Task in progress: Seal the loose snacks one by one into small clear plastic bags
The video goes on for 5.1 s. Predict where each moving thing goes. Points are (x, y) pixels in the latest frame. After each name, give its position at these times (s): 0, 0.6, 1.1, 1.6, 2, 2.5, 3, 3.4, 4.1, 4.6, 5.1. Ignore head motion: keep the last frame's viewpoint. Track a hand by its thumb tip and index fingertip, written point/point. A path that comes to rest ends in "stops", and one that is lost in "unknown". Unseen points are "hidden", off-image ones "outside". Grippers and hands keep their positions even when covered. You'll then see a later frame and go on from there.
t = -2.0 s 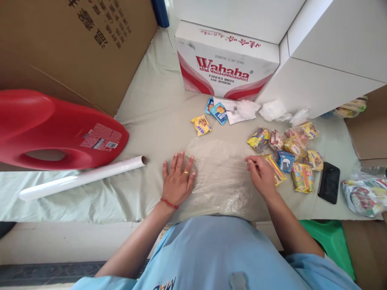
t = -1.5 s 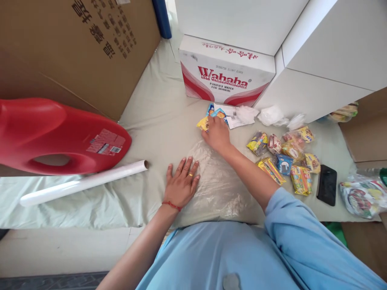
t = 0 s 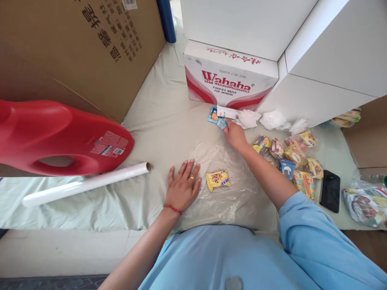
blue snack packet: (222, 123) (215, 117) (216, 119) (234, 171) (228, 175) (250, 184) (253, 186) (256, 186) (254, 186) (260, 184) (230, 211)
blue snack packet: (213, 116) (212, 112) (211, 120) (219, 176) (216, 184) (226, 184) (236, 191) (238, 188) (225, 180) (217, 174) (231, 182)
right hand: (226, 129)/(224, 125) (219, 117)/(215, 113) (216, 121)/(215, 119) (229, 173)/(230, 168) (224, 177)/(225, 172) (249, 181)/(246, 178) (250, 183)/(248, 178) (255, 182)/(252, 178) (252, 183)/(251, 180) (257, 182)/(253, 175) (232, 213)/(228, 213)

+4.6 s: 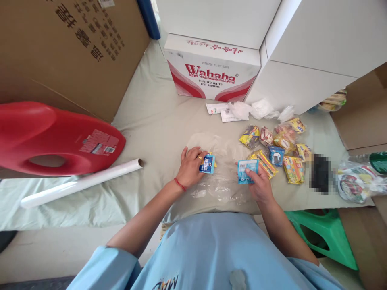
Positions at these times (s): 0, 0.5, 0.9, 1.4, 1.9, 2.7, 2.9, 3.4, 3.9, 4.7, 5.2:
blue snack packet: (248, 171) (222, 198) (226, 195) (238, 160) (210, 165) (214, 167) (213, 167) (216, 168) (216, 168) (212, 166) (216, 165)
blue snack packet: (207, 164) (220, 170) (218, 166) (215, 166) hidden hidden hidden hidden hidden hidden hidden
clear plastic bag: (218, 171) (218, 171) (218, 171) (218, 171) (218, 171) (218, 171) (218, 171) (218, 171) (214, 165) (207, 159) (208, 156)
left hand: (205, 168)/(209, 154) (218, 169)/(228, 162) (212, 176)/(214, 150) (199, 179)/(196, 156) stops
right hand: (246, 169)/(242, 163) (224, 201)/(221, 201) (226, 199)/(215, 191) (237, 163)/(230, 155) (211, 174)/(208, 153) (220, 175)/(215, 158) (218, 175)/(214, 158) (233, 196)/(230, 182) (241, 181)/(238, 183) (217, 170)/(210, 167) (218, 170)/(211, 160)

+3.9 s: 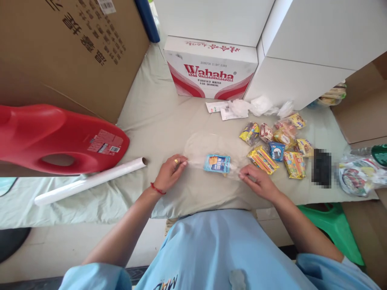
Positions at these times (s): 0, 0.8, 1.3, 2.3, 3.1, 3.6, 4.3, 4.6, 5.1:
clear plastic bag: (215, 161) (208, 156) (209, 152) (209, 154) (210, 160) (220, 163) (224, 167) (221, 164) (214, 161)
left hand: (186, 163)/(188, 165) (194, 161)/(189, 152) (210, 170)/(219, 165) (214, 168)/(222, 164) (207, 156)/(202, 149) (224, 172)/(221, 157) (223, 179)/(228, 165) (222, 179)/(228, 168) (204, 174)/(208, 165)
right hand: (242, 176)/(239, 179) (218, 167)/(211, 163) (219, 166)/(212, 156) (220, 157)/(217, 157) (219, 169)/(208, 164) (223, 182)/(216, 181) (240, 177)/(241, 178) (232, 163)/(235, 166) (216, 154)/(216, 156)

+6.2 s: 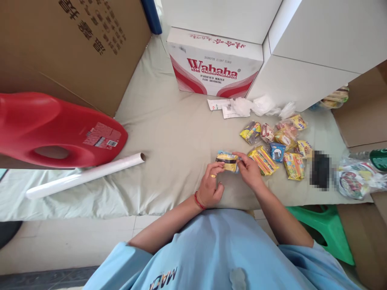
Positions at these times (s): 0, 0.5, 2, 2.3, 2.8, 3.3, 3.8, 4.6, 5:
yellow snack packet: (227, 164) (242, 146) stops
clear plastic bag: (227, 162) (242, 145) stops
clear plastic bag: hidden hidden (232, 170) (227, 180) (223, 185) (218, 185) (226, 190) (208, 165) (215, 169)
left hand: (219, 183)/(226, 172) (194, 176)/(197, 171) (214, 164)/(215, 167) (225, 185)/(224, 182) (211, 182)/(210, 180) (211, 184)/(210, 179) (209, 189)/(212, 191) (163, 167)/(164, 167) (194, 152)/(199, 150)
right hand: (238, 159)/(231, 153) (250, 139)/(249, 135) (231, 172)/(232, 174) (226, 182)/(225, 182) (239, 187)/(240, 191) (232, 184)/(229, 183) (242, 181)/(240, 182) (241, 172)/(241, 173) (242, 173)/(241, 174)

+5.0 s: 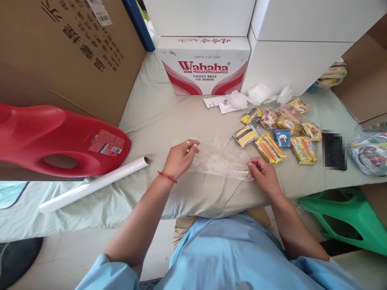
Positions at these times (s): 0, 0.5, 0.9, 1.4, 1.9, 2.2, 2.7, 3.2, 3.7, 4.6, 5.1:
clear plastic bag: (219, 160) (211, 160) (213, 176) (212, 176) (213, 175) (211, 168) (212, 173) stops
white sachet: (229, 107) (229, 107) (229, 107) (229, 107) (229, 107) (229, 107) (229, 107) (229, 107) (223, 98) (205, 138) (209, 154)
white sachet: (213, 101) (213, 101) (213, 101) (213, 101) (213, 101) (213, 101) (213, 101) (213, 101) (213, 101) (199, 136) (199, 159)
folded whitish plastic bag: (237, 100) (237, 100) (237, 100) (237, 100) (237, 100) (237, 100) (237, 100) (253, 96) (248, 98) (239, 101) (239, 101)
left hand: (196, 146)/(200, 145) (201, 175)/(196, 158) (193, 180)/(187, 158) (193, 185)/(191, 157) (214, 166)/(215, 154) (200, 167)/(197, 149) (197, 169)/(195, 150) (197, 168)/(195, 150) (197, 169)/(195, 150) (199, 183)/(193, 149) (198, 182)/(193, 150)
right hand: (248, 163)/(248, 165) (226, 170)/(224, 157) (229, 223)/(223, 224) (217, 166)/(213, 151) (217, 158)/(216, 146) (226, 151)/(226, 140) (227, 117)/(220, 114) (257, 96)/(257, 88) (228, 105)/(225, 95) (210, 148)/(210, 139) (212, 162)/(209, 150)

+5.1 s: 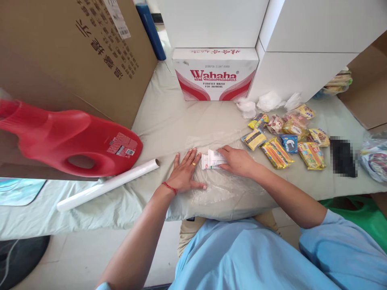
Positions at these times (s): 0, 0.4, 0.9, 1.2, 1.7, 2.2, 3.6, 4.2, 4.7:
white sachet: (217, 158) (211, 162) (219, 163) (224, 163) (218, 164) (219, 165) (216, 166) stops
white sachet: (207, 162) (209, 163) (216, 166) (223, 166) (216, 166) (217, 167) (214, 169) stops
left hand: (205, 185)/(201, 153) (206, 186)/(202, 153) (201, 181)/(197, 155) (183, 196)/(198, 180) (196, 185)/(196, 177) (197, 186)/(198, 175) (193, 184)/(192, 186) (193, 185)/(198, 175) (193, 185)/(195, 172)
right hand: (220, 166)/(217, 153) (216, 168)/(214, 159) (225, 169)/(220, 154) (252, 195)/(246, 183) (223, 170)/(219, 156) (226, 170)/(220, 159) (226, 171)/(221, 161) (217, 173)/(214, 159) (220, 171)/(216, 160)

